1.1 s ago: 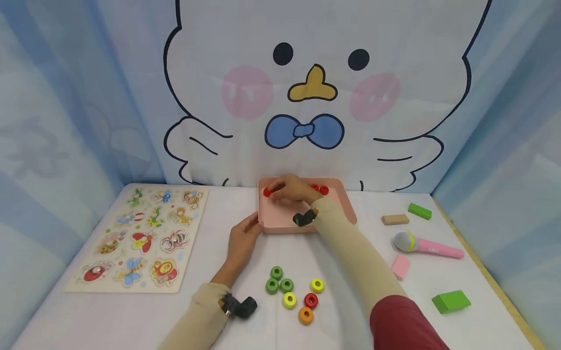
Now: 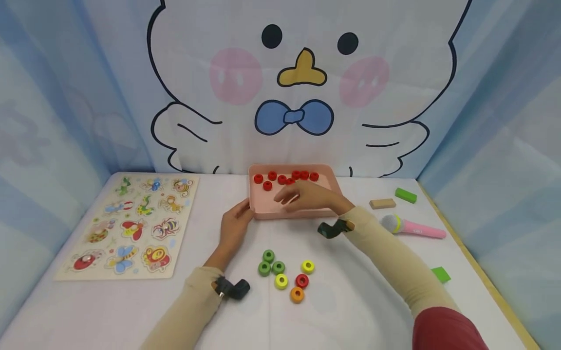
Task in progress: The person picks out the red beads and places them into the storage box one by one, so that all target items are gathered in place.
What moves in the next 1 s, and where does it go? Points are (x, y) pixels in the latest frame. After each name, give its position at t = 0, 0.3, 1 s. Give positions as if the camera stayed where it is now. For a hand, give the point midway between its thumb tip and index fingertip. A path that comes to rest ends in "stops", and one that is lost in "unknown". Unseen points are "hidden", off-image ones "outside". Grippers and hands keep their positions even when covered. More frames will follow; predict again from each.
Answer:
right hand: (280, 206) (303, 247) (299, 278)

